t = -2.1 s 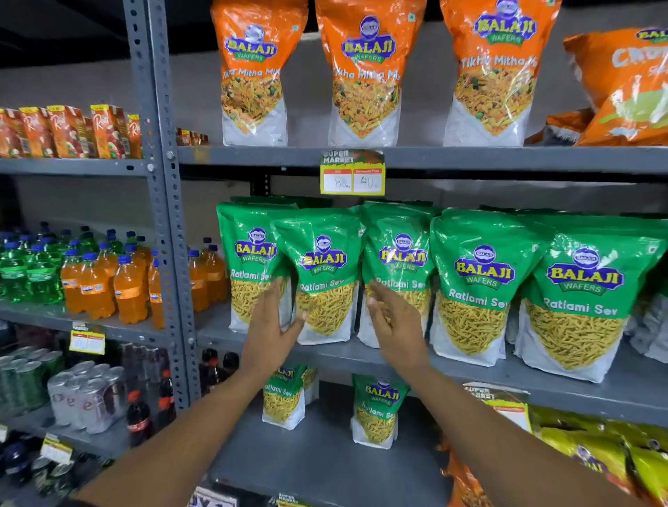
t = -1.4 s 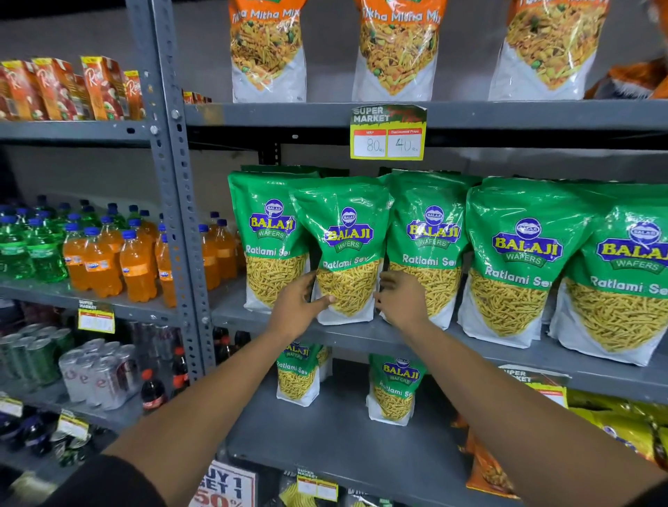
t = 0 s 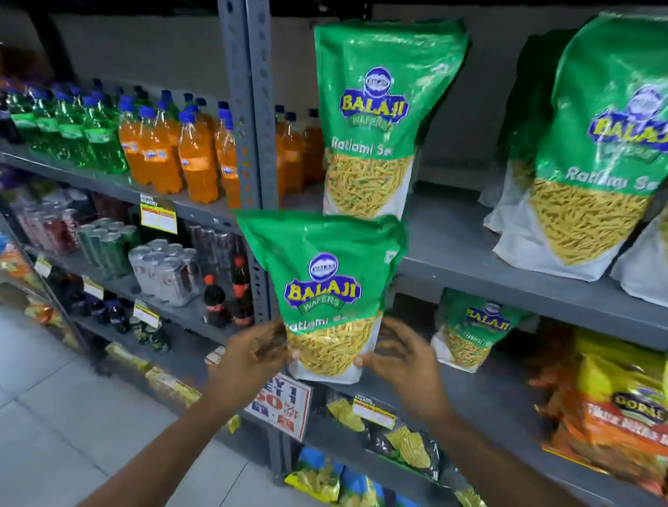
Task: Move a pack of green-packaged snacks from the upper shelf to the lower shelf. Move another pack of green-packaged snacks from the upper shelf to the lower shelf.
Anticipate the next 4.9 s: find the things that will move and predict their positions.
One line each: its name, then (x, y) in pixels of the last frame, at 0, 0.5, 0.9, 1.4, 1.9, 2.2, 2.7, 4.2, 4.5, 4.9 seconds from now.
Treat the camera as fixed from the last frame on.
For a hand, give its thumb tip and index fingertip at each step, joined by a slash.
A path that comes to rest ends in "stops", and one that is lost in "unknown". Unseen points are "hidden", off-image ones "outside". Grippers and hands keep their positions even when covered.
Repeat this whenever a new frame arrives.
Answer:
green Balaji Ratlami Sev pack: (326, 298) (345, 318) stops
green Balaji Ratlami Sev pack: (649, 256) (649, 256) (649, 256) (649, 256) (649, 256) (649, 256) outside (601, 258) (465, 351) (464, 358)
left hand: (301, 356)/(300, 331) (320, 355)/(325, 340) (323, 346)/(326, 329) (320, 350)/(313, 324) (398, 354)/(382, 327) (562, 324)/(552, 279) outside (541, 373)/(559, 311) (437, 419)/(427, 361) (434, 387)/(439, 358)
right hand: (356, 365)/(372, 325) (361, 362)/(373, 338) (356, 359)/(371, 339) (357, 358)/(378, 335) (453, 366)/(466, 338) (654, 360)/outside outside (630, 409)/(652, 350) (487, 445)/(505, 395) (474, 412)/(486, 385)

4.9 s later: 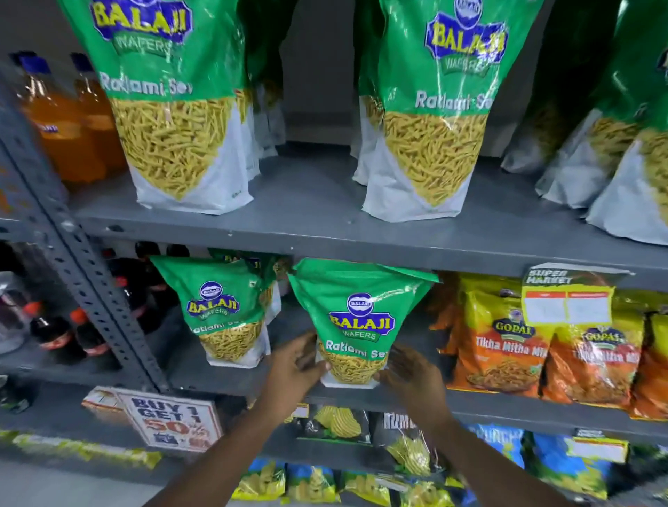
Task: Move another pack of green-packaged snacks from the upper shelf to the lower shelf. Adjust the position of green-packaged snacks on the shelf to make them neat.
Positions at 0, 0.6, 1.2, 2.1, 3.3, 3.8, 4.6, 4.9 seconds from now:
green Balaji Ratlami Sev pack: (358, 326) (373, 326) (374, 328) stops
green Balaji Ratlami Sev pack: (165, 73) (165, 73) (165, 73) (165, 73) (191, 96) (189, 99) (175, 102) (175, 102)
left hand: (330, 367)/(329, 334) (344, 360)/(341, 328) (344, 365)/(339, 330) (205, 295)/(187, 239) (127, 168)/(133, 142) (123, 171)/(127, 144) (74, 170)/(52, 142) (236, 155)/(218, 116)
right hand: (376, 378)/(382, 348) (384, 370)/(387, 346) (387, 374)/(393, 347) (288, 298)/(295, 277) (210, 191)/(236, 145) (195, 188)/(235, 149) (238, 190)/(260, 133) (412, 157)/(419, 132)

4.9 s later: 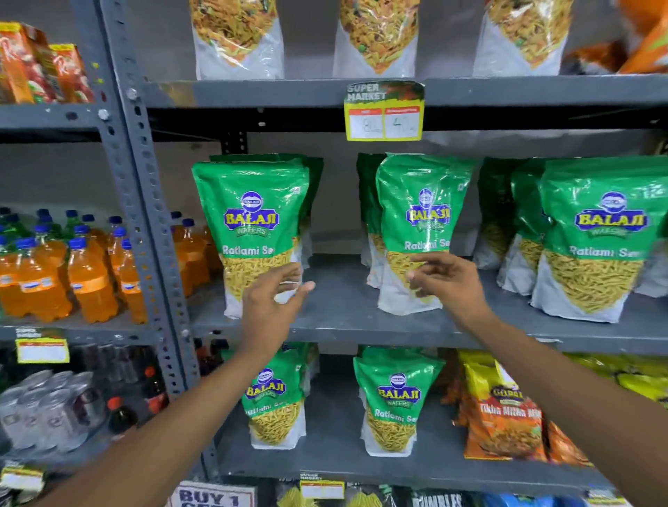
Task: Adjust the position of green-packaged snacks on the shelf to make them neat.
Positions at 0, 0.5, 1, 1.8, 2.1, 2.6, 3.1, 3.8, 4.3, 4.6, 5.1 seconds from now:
left hand: (311, 287)/(300, 267) (393, 293)/(381, 271) (387, 295)/(384, 275) (388, 298)/(384, 275) (380, 290)/(371, 270) (524, 303)/(508, 266) (552, 294)/(542, 272) (565, 295)/(556, 276) (667, 304)/(655, 278) outside outside
right hand: (408, 280)/(411, 265) (458, 292)/(452, 269) (444, 300)/(444, 281) (445, 303)/(445, 283) (469, 309)/(470, 285) (633, 301)/(633, 290) (627, 304)/(624, 280) (627, 302)/(626, 280) outside outside outside

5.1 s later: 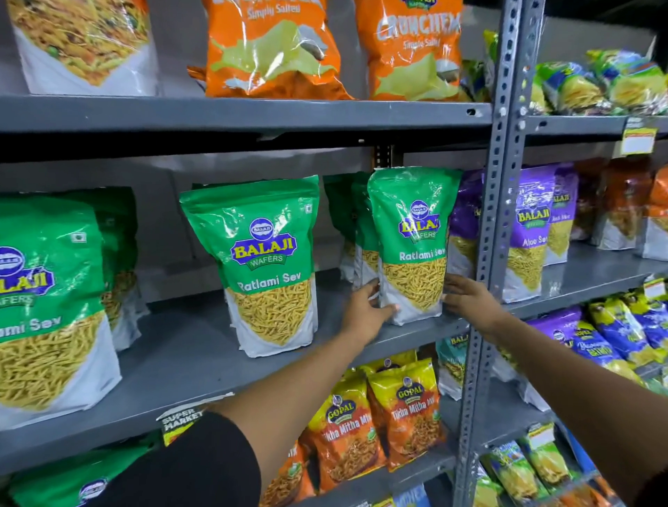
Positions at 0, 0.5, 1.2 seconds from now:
left hand: (398, 309)/(379, 284) (397, 309)/(381, 284) (352, 333)/(333, 295)
right hand: (443, 300)/(441, 282) (442, 297)/(440, 282) (435, 304)/(441, 296)

